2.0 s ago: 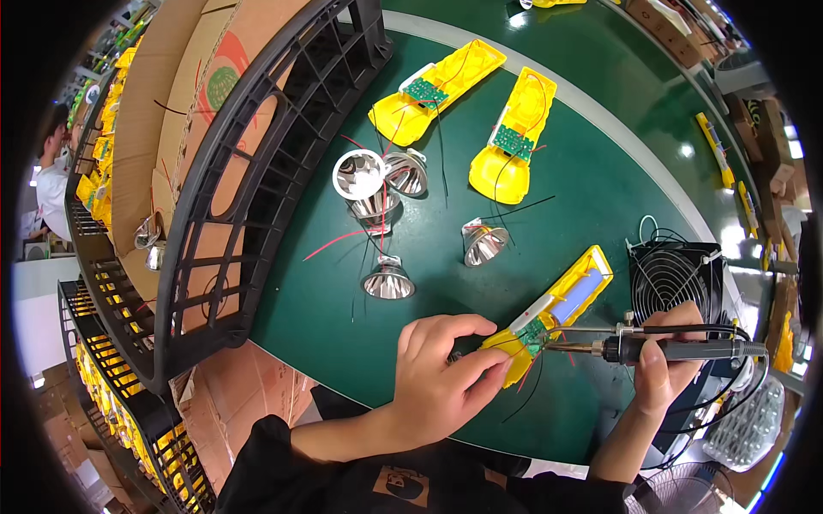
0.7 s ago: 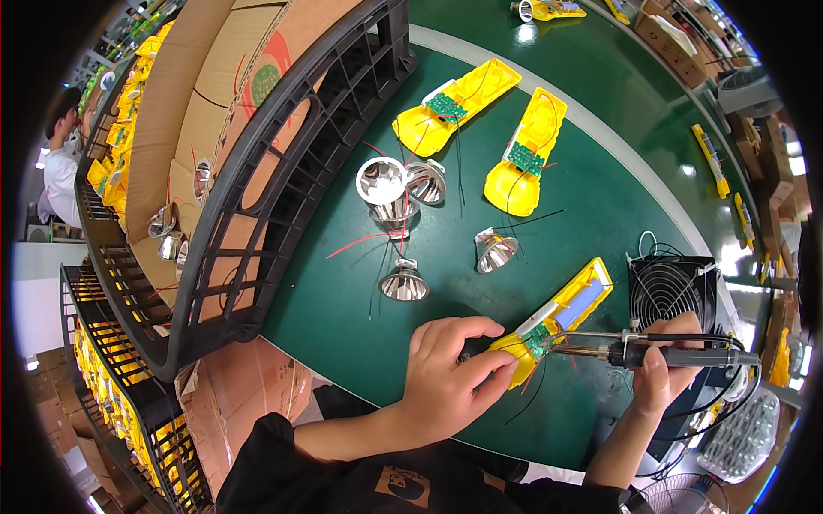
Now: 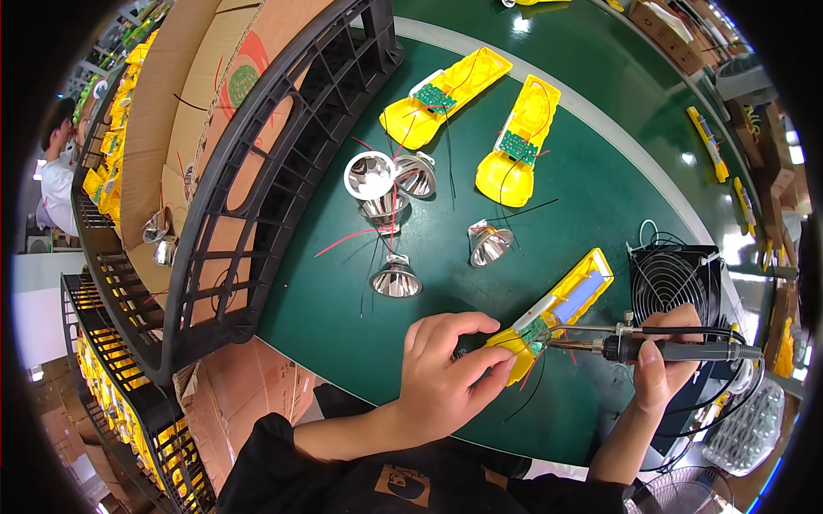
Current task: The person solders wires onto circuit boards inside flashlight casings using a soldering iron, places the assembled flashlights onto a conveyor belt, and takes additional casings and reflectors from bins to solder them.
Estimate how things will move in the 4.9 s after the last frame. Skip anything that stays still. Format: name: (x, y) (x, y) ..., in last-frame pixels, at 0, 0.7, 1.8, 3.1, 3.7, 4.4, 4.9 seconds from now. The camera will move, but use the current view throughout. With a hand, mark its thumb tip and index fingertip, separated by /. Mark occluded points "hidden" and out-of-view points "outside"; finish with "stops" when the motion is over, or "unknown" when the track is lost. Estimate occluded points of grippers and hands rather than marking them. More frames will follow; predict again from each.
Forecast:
soldering iron: (640, 348) (643, 350) (642, 349) (708, 429) (712, 435) (700, 414) (703, 427)
yellow flashlight casing with battery: (556, 314) (555, 313) hidden (547, 268) (620, 64) (610, 47) (610, 47)
yellow flashlight casing with battery: (706, 141) (706, 141) (706, 141) (706, 141) (706, 141) (727, 144) (613, 299)
silver reflector with wires: (464, 351) (464, 350) hidden hidden hidden (578, 46) (578, 46)
right hand: (645, 348)/(655, 331) (649, 349)/(659, 332) (649, 346)/(658, 332) (720, 443)/(719, 427) (720, 449)/(714, 430) (708, 416)/(710, 408) (710, 434)/(712, 421)

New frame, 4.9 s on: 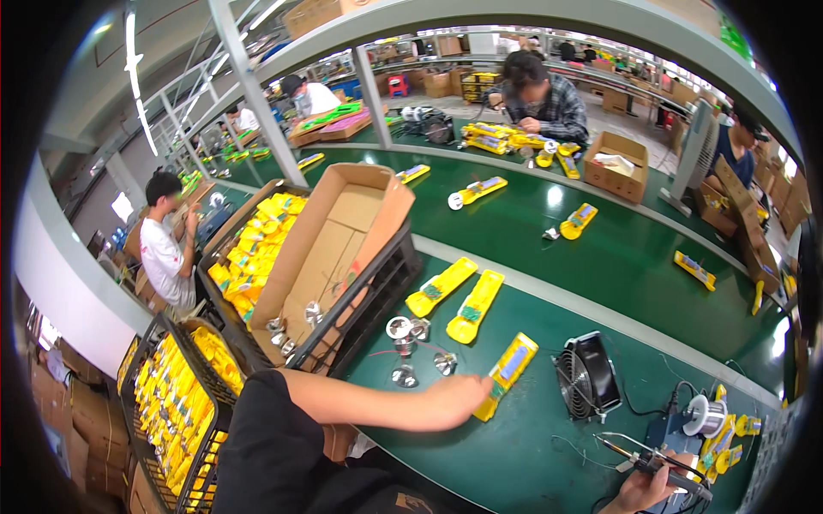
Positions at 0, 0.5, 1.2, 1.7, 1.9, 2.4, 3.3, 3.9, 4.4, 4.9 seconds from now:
soldering iron: (653, 465) (644, 463) (641, 461) (629, 463) (626, 460) (615, 453) (533, 439) (518, 445) stops
yellow flashlight casing with battery: (507, 373) (490, 402) stops
silver reflector with wires: (445, 364) (445, 364) (438, 364) (433, 385) (424, 395) (426, 426) (437, 432) hidden hidden hidden
left hand: (468, 398)/(477, 388) (427, 342)/(421, 342) (448, 364)/(444, 362) (427, 377)/(429, 375) (425, 385)/(431, 386) (451, 424)/(451, 418) (461, 432)/(455, 426) stops
right hand: (662, 467)/(667, 459) (657, 465)/(665, 456) (651, 465)/(660, 461) (635, 462)/(645, 462) (632, 460)/(641, 460) (624, 454)/(634, 455) (533, 436)/(557, 439) (509, 443)/(538, 447) stops

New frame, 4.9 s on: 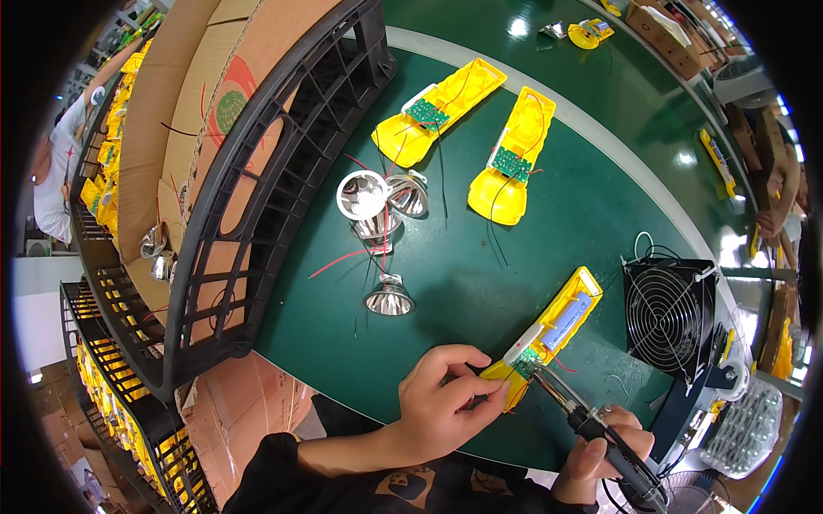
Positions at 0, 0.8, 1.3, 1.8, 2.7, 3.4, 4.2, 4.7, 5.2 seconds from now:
soldering iron: (593, 428) (596, 427) (592, 426) (591, 427) (638, 462) (638, 463) (575, 449) stops
yellow flashlight casing with battery: (547, 337) (546, 336) (547, 336) (547, 337) (524, 353) (524, 353) (530, 348) stops
left hand: (499, 386)/(491, 385) (497, 385)/(491, 384) (496, 384)/(491, 384) (494, 384)/(489, 384) (447, 419)/(466, 420) (460, 410)/(462, 408) (474, 404)/(469, 405) stops
right hand: (593, 442)/(614, 429) (587, 446)/(620, 432) (593, 445)/(615, 430) (585, 448)/(615, 430) (656, 471)/(648, 467) (654, 481)/(653, 470) (579, 465)/(596, 449) stops

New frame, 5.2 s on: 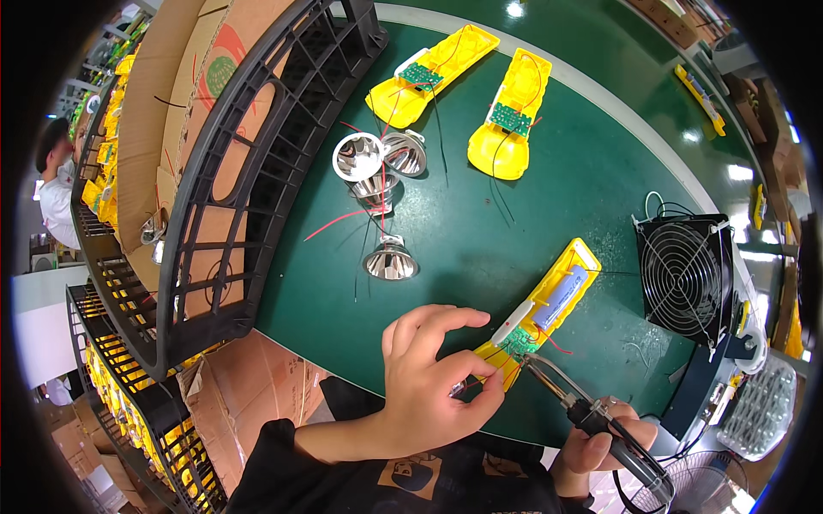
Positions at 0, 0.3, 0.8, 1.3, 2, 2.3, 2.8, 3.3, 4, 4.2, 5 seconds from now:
soldering iron: (594, 419) (593, 418) (593, 419) (594, 418) (635, 440) (635, 453) (627, 466) (685, 468) hidden hidden hidden
yellow flashlight casing with battery: (543, 311) (542, 310) (543, 311) (542, 311) (537, 312) (530, 309) (530, 305) (575, 179) (578, 4) stops
yellow flashlight casing with battery: (700, 99) (700, 99) (700, 99) (700, 99) (700, 99) (700, 99) (700, 99) (700, 99) (700, 99) (719, 71) (578, 261)
silver reflector with wires: (464, 387) (463, 386) (462, 386) (461, 386) (455, 386) (454, 380) (442, 370) (522, 151) (551, 16) stops
left hand: (486, 373)/(480, 374) (485, 374)/(480, 374) (484, 373)/(481, 374) (484, 373)/(481, 373) (485, 370)/(482, 369) (484, 370)/(484, 366) (488, 375)/(481, 358) (578, 233)/(563, 202) (657, 57)/(669, 46) (672, 85)/(679, 77) (550, 258)/(572, 270)
right hand: (598, 439)/(615, 421) (595, 438)/(616, 422) (592, 437)/(617, 422) (597, 439)/(619, 421) (651, 463)/(648, 453) (645, 476)/(647, 461) (636, 483)/(637, 473) (692, 481)/(694, 470) (721, 430)/(715, 430) (727, 413)/(722, 410) (705, 432)/(699, 423)

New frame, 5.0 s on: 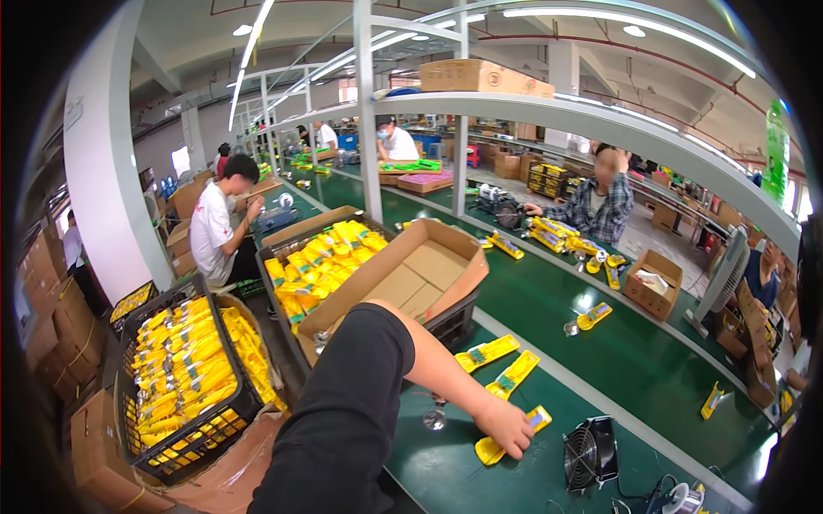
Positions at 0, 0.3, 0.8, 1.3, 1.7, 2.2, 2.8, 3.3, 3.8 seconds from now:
soldering iron: hidden (603, 513) outside (574, 510) (572, 507) outside (563, 495) (539, 487) (524, 495)
yellow flashlight casing with battery: (514, 434) (500, 452) stops
silver reflector with wires: (435, 419) (435, 419) (435, 419) (436, 431) (438, 441) (426, 469) (445, 475) (452, 473) hidden
left hand: (507, 444)/(518, 451) (482, 468)/(509, 482) (426, 423)/(428, 418) (448, 399)/(444, 398) (439, 426)/(449, 425) (451, 464)/(451, 465) (466, 463)/(464, 460) stops
right hand: outside outside outside (583, 513)/outside (587, 511)/outside outside (571, 492)/(581, 499) (544, 480)/(560, 497) (520, 493)/(539, 503)

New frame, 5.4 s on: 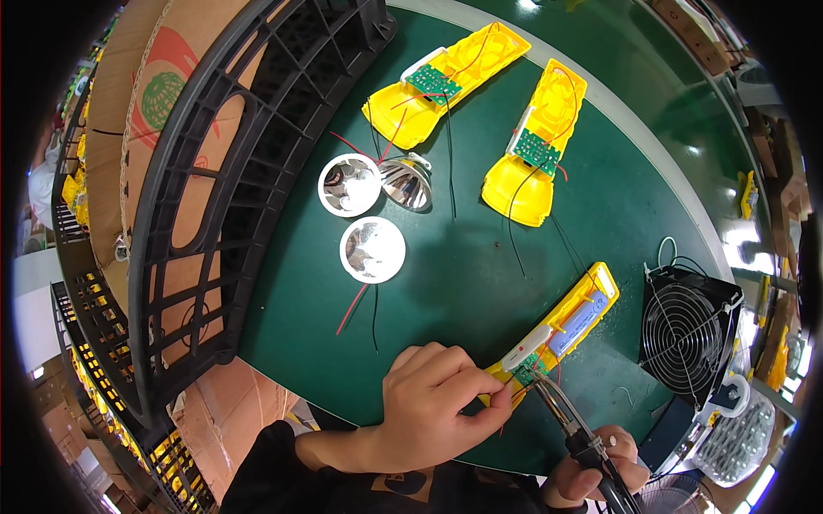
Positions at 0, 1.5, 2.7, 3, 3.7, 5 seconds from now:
soldering iron: (588, 448) (660, 453) (597, 440) (595, 440) (593, 444) (679, 486)
yellow flashlight casing with battery: (553, 335) (552, 348) (550, 336) (551, 336) (550, 337) (646, 140)
left hand: (496, 386)/(491, 389) (488, 409)/(494, 407) (498, 392)/(495, 395) (498, 391)/(493, 395) (495, 390)/(495, 394) (620, 199)/(621, 160)
right hand: (582, 473)/(614, 458) (673, 472)/(670, 459) (600, 467)/(618, 446) (598, 466)/(617, 446) (594, 473)/(617, 450) (679, 499)/(675, 491)

